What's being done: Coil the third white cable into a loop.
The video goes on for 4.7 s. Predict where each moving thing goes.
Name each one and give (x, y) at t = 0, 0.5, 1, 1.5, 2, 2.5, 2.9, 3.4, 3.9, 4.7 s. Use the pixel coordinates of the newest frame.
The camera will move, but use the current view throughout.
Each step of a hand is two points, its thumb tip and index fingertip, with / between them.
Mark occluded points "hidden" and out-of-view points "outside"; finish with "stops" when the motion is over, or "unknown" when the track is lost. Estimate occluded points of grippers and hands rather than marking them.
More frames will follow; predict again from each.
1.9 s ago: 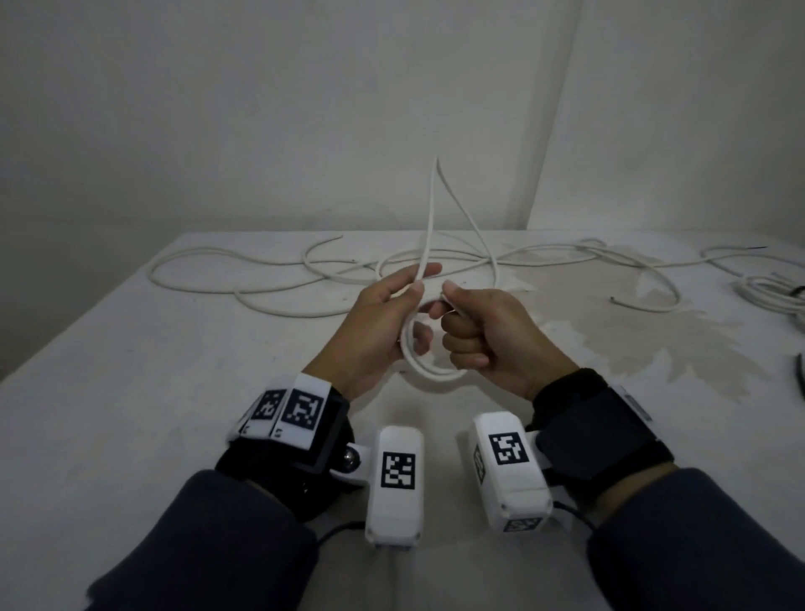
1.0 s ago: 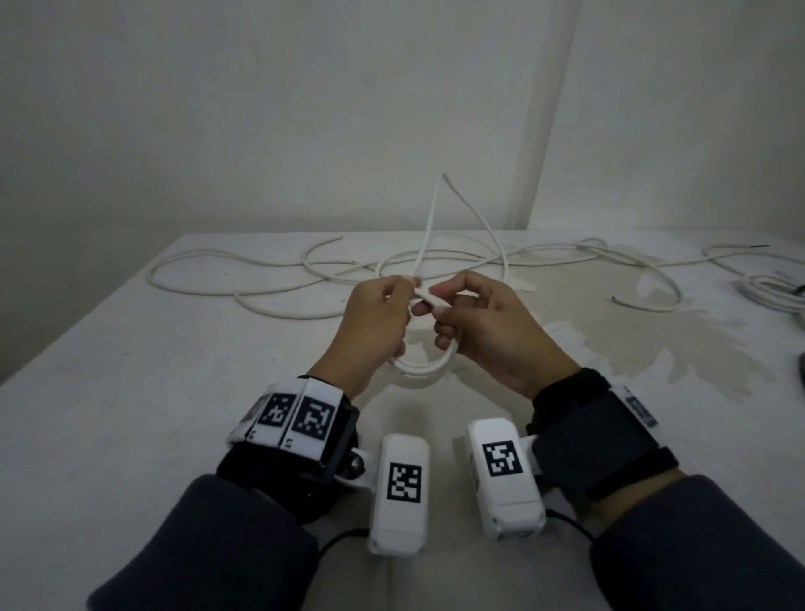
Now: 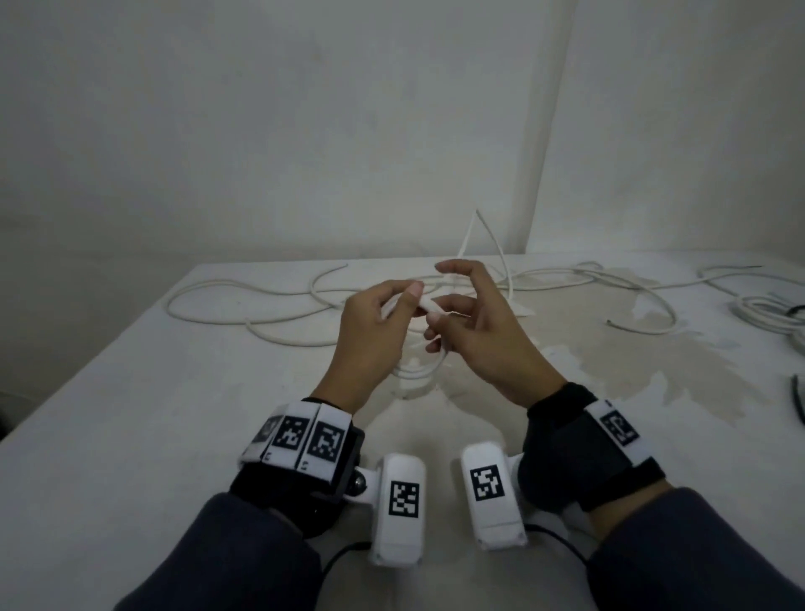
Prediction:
white cable: (418, 338) (406, 212) (456, 213) (464, 241) (494, 197) (477, 215) (496, 279) (431, 335) (425, 349) (410, 344)
left hand: (414, 282)/(423, 285) (412, 151)/(425, 151) (423, 140)/(448, 140) (458, 156)/(475, 179) (483, 329)/(492, 428) (494, 363)/(494, 352) (415, 268)/(402, 262) (400, 303)/(400, 274) (416, 283)/(434, 311) (418, 294)/(418, 321)
right hand: (428, 311)/(430, 278) (418, 196)/(447, 195) (489, 149)/(441, 197) (490, 186)/(486, 220) (541, 147)/(542, 180) (525, 164)/(526, 196) (531, 237)/(518, 253) (445, 291)/(456, 303) (426, 296)/(443, 315) (427, 300)/(437, 298)

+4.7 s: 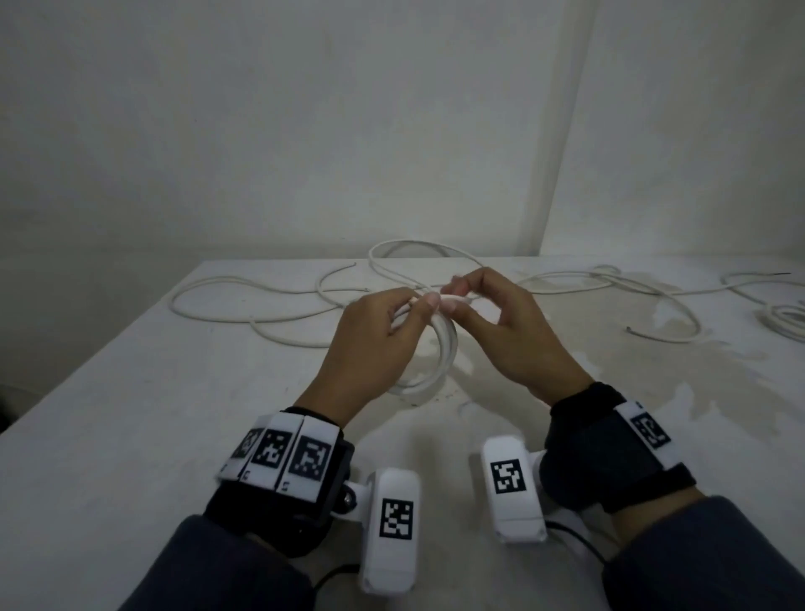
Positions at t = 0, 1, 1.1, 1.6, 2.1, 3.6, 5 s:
white cable: (421, 346) (402, 330) (402, 332) (403, 327) (462, 298) (440, 340) (411, 351)
left hand: (432, 293)/(430, 322) (385, 262)/(383, 317) (382, 260)/(379, 317) (370, 263)/(384, 318) (404, 285)/(430, 329) (408, 290)/(438, 280) (415, 290)/(431, 296)
right hand: (440, 300)/(452, 298) (423, 314)/(406, 331) (425, 316)/(410, 341) (426, 284)/(418, 339) (498, 249)/(503, 301) (460, 290)/(437, 288) (441, 299)/(466, 250)

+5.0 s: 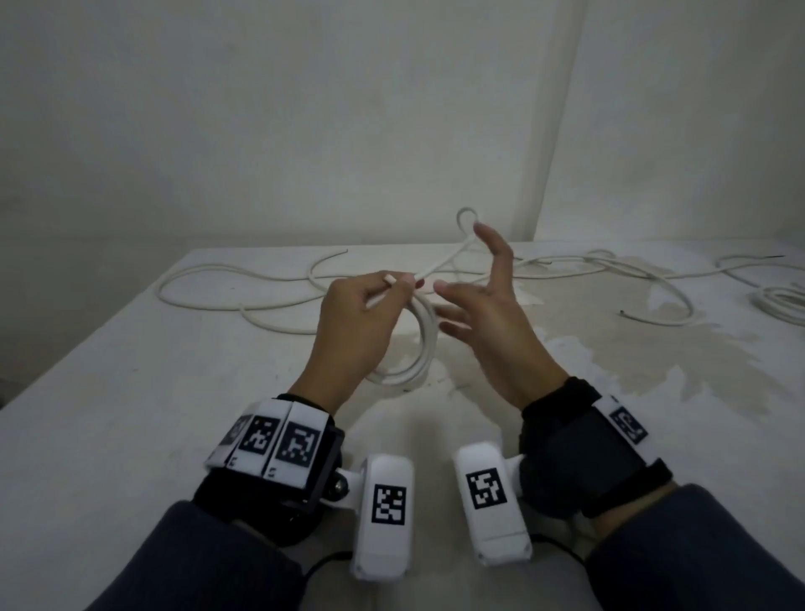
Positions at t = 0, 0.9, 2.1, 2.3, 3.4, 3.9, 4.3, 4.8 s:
white cable: (402, 335) (377, 309) (433, 263) (414, 273) (410, 317) (412, 324) (414, 332) (412, 335)
left hand: (406, 273)/(423, 279) (343, 248)/(367, 252) (438, 328)/(445, 344) (446, 339)/(452, 329) (378, 263)/(397, 264) (383, 281)/(400, 276) (388, 293)/(409, 274) (399, 278)/(409, 276)
right hand: (432, 282)/(458, 231) (416, 297)/(390, 300) (474, 250)/(459, 260) (457, 258)/(443, 268) (444, 285)/(427, 257) (436, 289)/(418, 278) (436, 298)/(415, 287) (412, 307)/(405, 289)

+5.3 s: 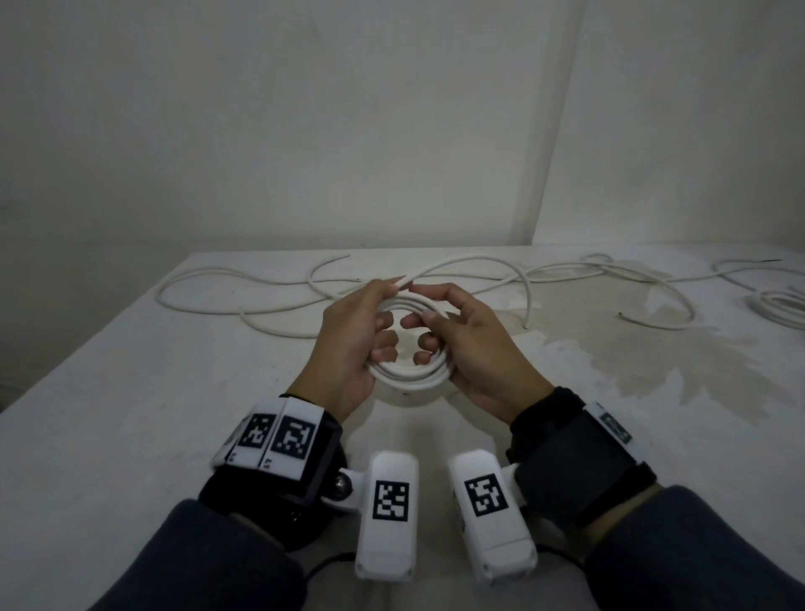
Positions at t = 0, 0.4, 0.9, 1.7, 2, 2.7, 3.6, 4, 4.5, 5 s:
white cable: (410, 340) (414, 338) (416, 344) (419, 354) (384, 331) (393, 326) (393, 325) (414, 320) (399, 329) (504, 298)
left hand: (393, 289)/(408, 283) (390, 290)/(411, 275) (395, 295)/(429, 281) (412, 294)/(429, 303) (368, 282)/(365, 303) (373, 281)/(400, 288) (361, 285)/(360, 295) (385, 278)/(403, 275) (374, 285)/(371, 299) (391, 277)/(399, 294)
right hand: (418, 310)/(405, 293) (421, 308)/(416, 288) (422, 308)/(428, 298) (479, 268)/(473, 271) (459, 256)/(460, 285) (444, 221)/(439, 226) (398, 281)/(395, 269) (419, 281)/(398, 271) (400, 290)/(382, 278) (540, 269)/(526, 262)

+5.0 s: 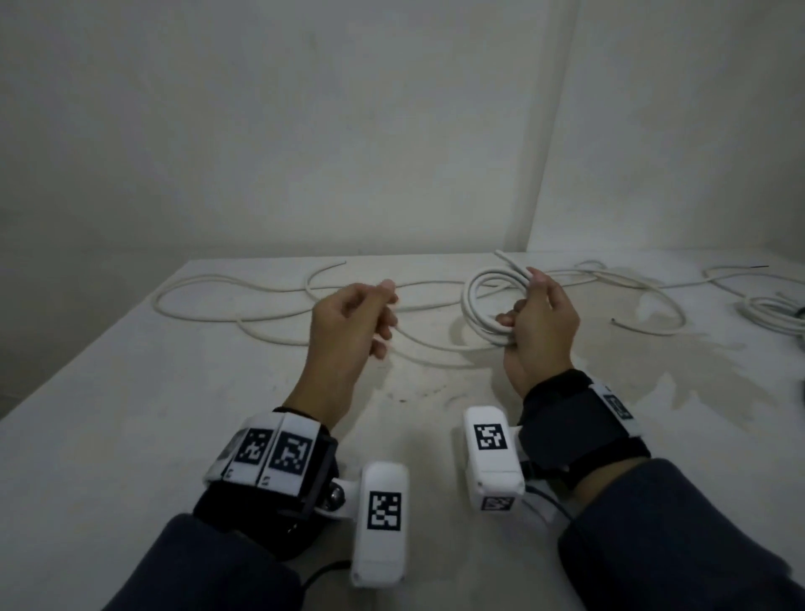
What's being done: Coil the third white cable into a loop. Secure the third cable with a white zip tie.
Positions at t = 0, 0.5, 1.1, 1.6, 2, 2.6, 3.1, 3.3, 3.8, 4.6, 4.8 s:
white cable: (498, 306) (436, 311) (412, 321) (402, 334) (395, 343) (397, 355) (401, 375) (406, 385) (413, 394) (553, 386) (553, 386)
left hand: (387, 285)/(395, 302) (383, 300)/(389, 291) (379, 285)/(399, 271) (379, 294)/(398, 282) (378, 293)/(404, 289) (388, 292)/(405, 311) (390, 311)/(403, 331) (402, 326)/(409, 345) (407, 338)/(407, 351) (544, 329)/(547, 350) (544, 330)/(548, 350)
right hand: (533, 277)/(519, 270) (474, 275)/(460, 274) (440, 280)/(432, 280) (414, 287)/(402, 291) (406, 295)/(416, 282) (402, 304)/(406, 310) (396, 329)/(404, 327) (406, 368)/(419, 346) (415, 367)/(425, 354) outside outside

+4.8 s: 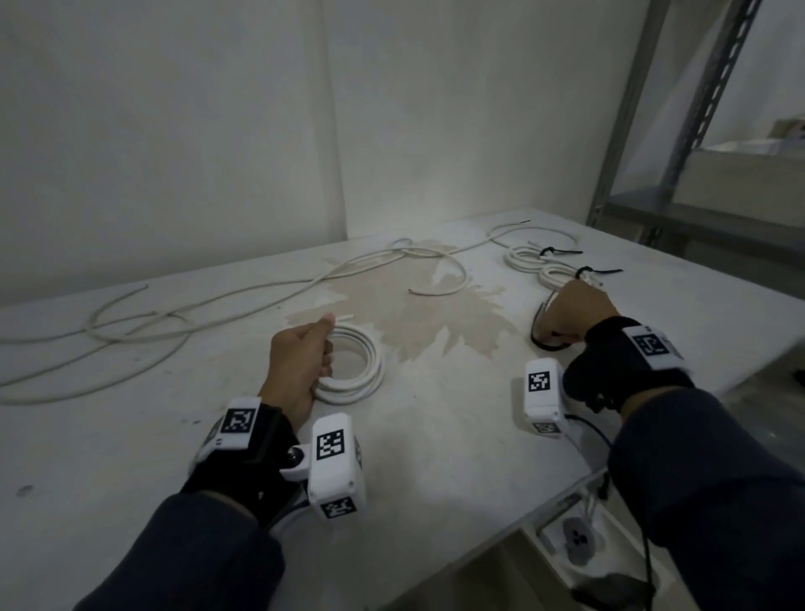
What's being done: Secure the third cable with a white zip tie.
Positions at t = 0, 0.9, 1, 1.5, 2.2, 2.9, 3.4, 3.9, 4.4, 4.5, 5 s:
white cable: (346, 364) (280, 375) (243, 384) (226, 388) (223, 388) (223, 393) (226, 396) (235, 394) (230, 393) (229, 389) (229, 384)
white zip tie: hidden (337, 299) (292, 312) (210, 319) (223, 323) (213, 318) (219, 316) (224, 314) (228, 314) (230, 316) (236, 321)
left hand: (331, 316)/(334, 333) (272, 322)/(266, 337) (235, 330)/(228, 345) (205, 337)/(214, 329) (202, 340)/(202, 340) (211, 338)/(201, 349) (213, 332)/(218, 346) (216, 331)/(226, 348) (211, 336)/(229, 339) (209, 334)/(227, 333) (212, 329)/(217, 319)
right hand: (542, 326)/(557, 325) (335, 290)/(328, 292) (283, 300)/(280, 307) (210, 326)/(213, 327) (219, 337)/(224, 332) (211, 354)/(212, 342) (219, 369)/(214, 350) (222, 363)/(230, 348) (219, 355)/(221, 346) (213, 333)/(215, 341) (222, 301)/(234, 294)

